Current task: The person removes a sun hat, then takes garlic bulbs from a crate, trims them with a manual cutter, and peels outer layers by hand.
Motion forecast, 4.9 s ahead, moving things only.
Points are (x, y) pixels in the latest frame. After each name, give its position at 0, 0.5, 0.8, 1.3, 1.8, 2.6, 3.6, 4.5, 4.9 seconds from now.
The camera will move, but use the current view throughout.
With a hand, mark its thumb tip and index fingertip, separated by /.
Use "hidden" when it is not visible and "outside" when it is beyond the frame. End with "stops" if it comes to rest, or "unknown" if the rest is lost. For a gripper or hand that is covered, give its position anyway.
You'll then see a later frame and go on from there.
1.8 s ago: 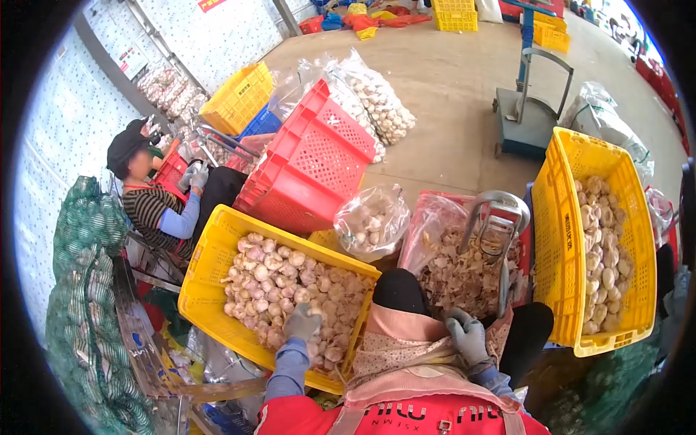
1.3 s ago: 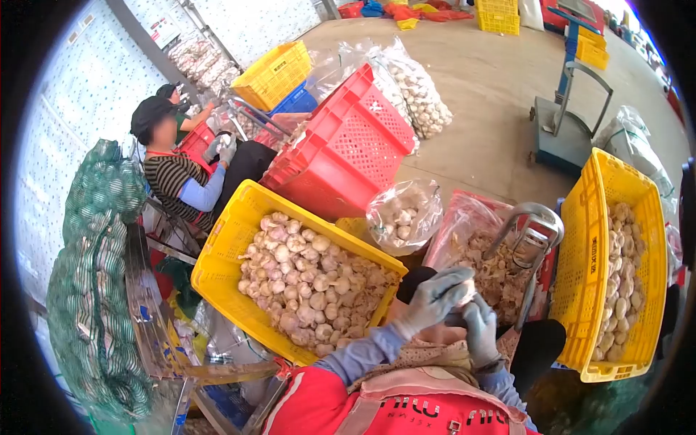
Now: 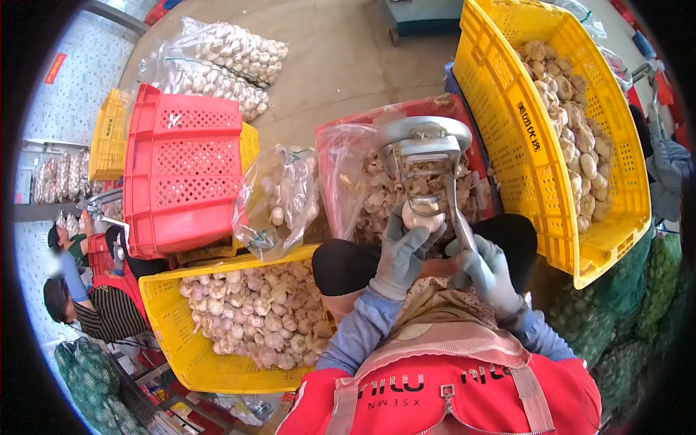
garlic bulb: (423, 215) (429, 258) (446, 271) (448, 274) (444, 277) (443, 280) (412, 278) (432, 265) (418, 273)
left hand: (424, 229)/(414, 197) (426, 250)/(428, 246) (417, 261)/(426, 264) (440, 284)/(433, 280) (428, 259)/(436, 261) (415, 262)/(404, 238) (409, 263)/(416, 260) (439, 289)/(425, 247) (425, 287)/(419, 254)
right hand: (463, 256)/(452, 257) (437, 286)/(453, 249) (465, 263)/(444, 273) (465, 258)/(445, 283) (463, 255)/(436, 283) (459, 260)/(447, 280) (416, 279)/(412, 271) (447, 247)/(436, 255) (433, 259)/(428, 265)

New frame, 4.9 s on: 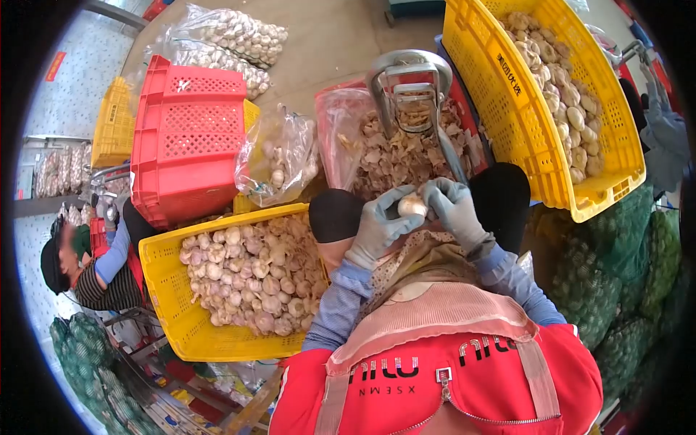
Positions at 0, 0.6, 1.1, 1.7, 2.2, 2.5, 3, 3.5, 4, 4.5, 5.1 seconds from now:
metal lever garlic cutter: (413, 96) (413, 96) (413, 96) (409, 96) (411, 89) (403, 77) (404, 77) (419, 94) (403, 100) (403, 100) (407, 88)
garlic bulb: hidden hidden (278, 248) (401, 196) (415, 151) (417, 148) (419, 152) (412, 144) (420, 206) (416, 200) (416, 158)
left hand: (421, 219)/(413, 189) (218, 201)/(212, 195) (282, 255)/(269, 242) (409, 214)/(399, 176) (422, 169)/(400, 131) (424, 163)/(408, 133) (419, 164)/(412, 139) (417, 152)/(411, 128) (415, 195)/(419, 195) (430, 217)/(399, 180) (421, 163)/(414, 142)
right hand: (427, 191)/(422, 198) (421, 201)/(417, 192) (411, 201)/(412, 198) (454, 178)/(450, 171) (456, 179)/(445, 180) (465, 174)/(450, 178) (461, 179)/(449, 182) (448, 171)/(439, 154) (442, 213)/(439, 183) (435, 182)/(418, 180) (460, 180)/(450, 185)

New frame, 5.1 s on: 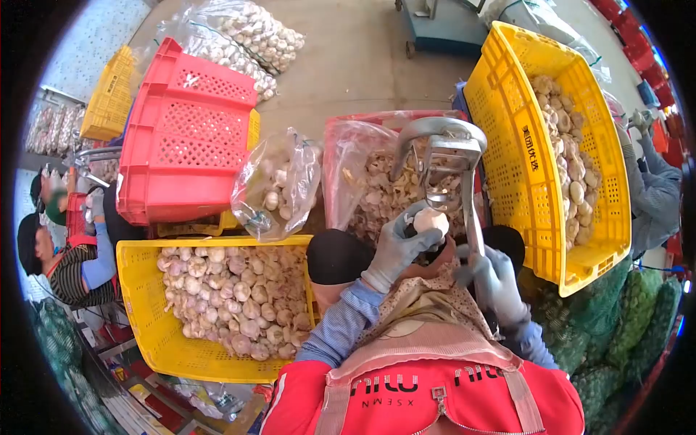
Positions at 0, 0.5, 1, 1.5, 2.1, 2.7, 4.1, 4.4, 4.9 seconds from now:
garlic bulb: (431, 223) (426, 228) (435, 285) (267, 196) hidden hidden hidden hidden hidden
garlic bulb: hidden hidden hidden hidden hidden (394, 262) (437, 213) (436, 209) (449, 264)
left hand: (436, 231)/(430, 205) (437, 246)/(424, 211) (421, 269)/(428, 268) (350, 291)/(351, 277) (248, 295)/(236, 276) (408, 281)/(387, 237) (432, 219)/(444, 207) (425, 208)/(440, 194) (433, 247)/(430, 263)
right hand: (473, 257)/(460, 257) (467, 257)/(479, 231) (454, 295)/(432, 278) (286, 217)/(280, 170) (389, 265)/(388, 252) (412, 265)/(396, 268) (476, 263)/(461, 264) (455, 246)/(450, 242) (432, 287)/(446, 262)

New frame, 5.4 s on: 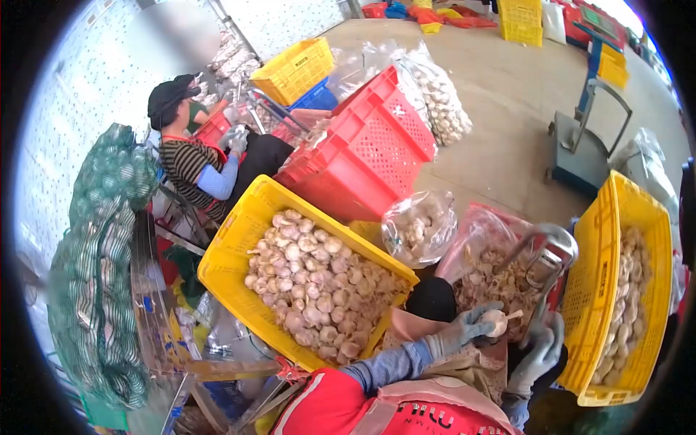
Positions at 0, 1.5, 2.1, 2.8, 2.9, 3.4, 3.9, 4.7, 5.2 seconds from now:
metal lever garlic cutter: (542, 264) (542, 264) (542, 264) (542, 264) (542, 264) (542, 264) (542, 264) (551, 257) (553, 253)
garlic bulb: (494, 322) (520, 343) (487, 338) hidden hidden hidden hidden hidden hidden
garlic bulb: hidden hidden hidden hidden hidden hidden (355, 276) (524, 301) (522, 297)
left hand: (492, 325)/(500, 306) (495, 336)/(499, 329) (483, 318)/(488, 327) (337, 291)/(333, 280) (335, 291)/(332, 278) (333, 281)/(321, 265) (344, 274)/(354, 260) (524, 308)/(522, 289) (521, 297)/(517, 290)
right hand: (545, 328)/(545, 314) (533, 350)/(522, 330) (483, 350)/(500, 314) (472, 297)/(475, 284) (480, 316)/(483, 306) (464, 339)/(468, 330) (527, 328)/(549, 307) (529, 338)/(526, 335) (535, 341)/(531, 337)

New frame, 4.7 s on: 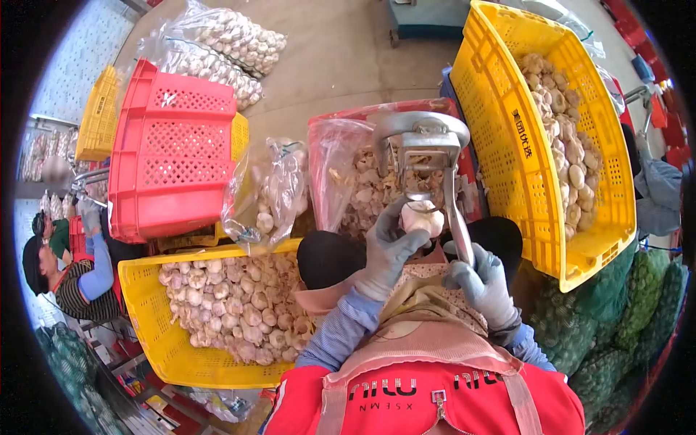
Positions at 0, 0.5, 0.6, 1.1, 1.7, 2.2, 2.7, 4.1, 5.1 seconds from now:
garlic bulb: (422, 220) (416, 218) (414, 216) (415, 214) (413, 283) (403, 257) (403, 229) (435, 269) (425, 274)
left hand: (427, 233)/(413, 201) (414, 224)/(406, 209) (415, 222)/(405, 208) (413, 219)/(406, 205) (428, 302)/(418, 294) (408, 265)/(402, 237) (410, 239)/(406, 210) (445, 291)/(436, 270) (423, 293)/(419, 256)
right hand: (455, 265)/(450, 257) (464, 270)/(457, 261) (463, 271)/(456, 262) (440, 233)/(448, 206) (443, 244)/(418, 253) (437, 260)/(425, 271) (476, 253)/(451, 251) (455, 248)/(434, 257) (452, 259)/(441, 259)

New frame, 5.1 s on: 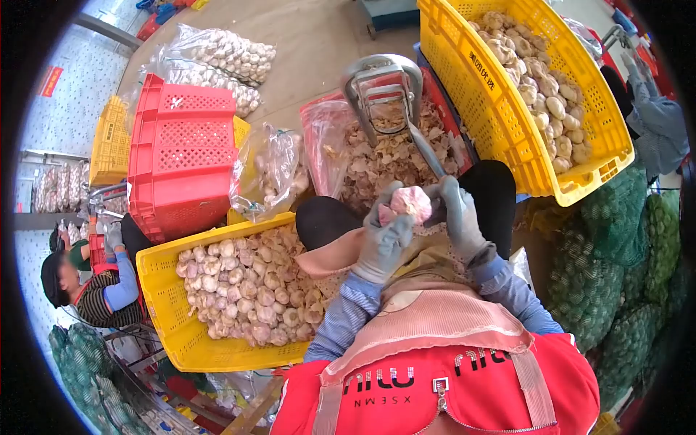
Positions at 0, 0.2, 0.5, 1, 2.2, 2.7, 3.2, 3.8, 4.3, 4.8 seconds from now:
metal lever garlic cutter: (386, 97) (386, 97) (386, 97) (386, 97) (386, 97) (386, 97) (371, 96) (384, 97) stops
garlic bulb: (410, 204) (414, 205) (416, 220) (232, 184) hidden hidden hidden hidden hidden hidden
garlic bulb: hidden hidden hidden hidden (374, 202) (370, 185) (387, 155) (406, 197) (415, 214) (400, 196)
left hand: (410, 220)/(402, 189) (409, 215)/(400, 192) (402, 224)/(409, 214) (325, 242)/(317, 230) (391, 229)/(366, 181) (355, 183)/(374, 174) (374, 155)/(393, 155) (409, 203)/(402, 185) (387, 177)/(390, 166) (397, 203)/(397, 176)
right hand: (435, 188)/(427, 193) (423, 220)/(418, 195) (434, 224)/(414, 208) (252, 173)/(255, 160) (384, 219)/(371, 193) (418, 146)/(428, 107) (429, 156)/(420, 150) (426, 202)/(415, 189) (423, 209)/(415, 200) (451, 171)/(456, 145)

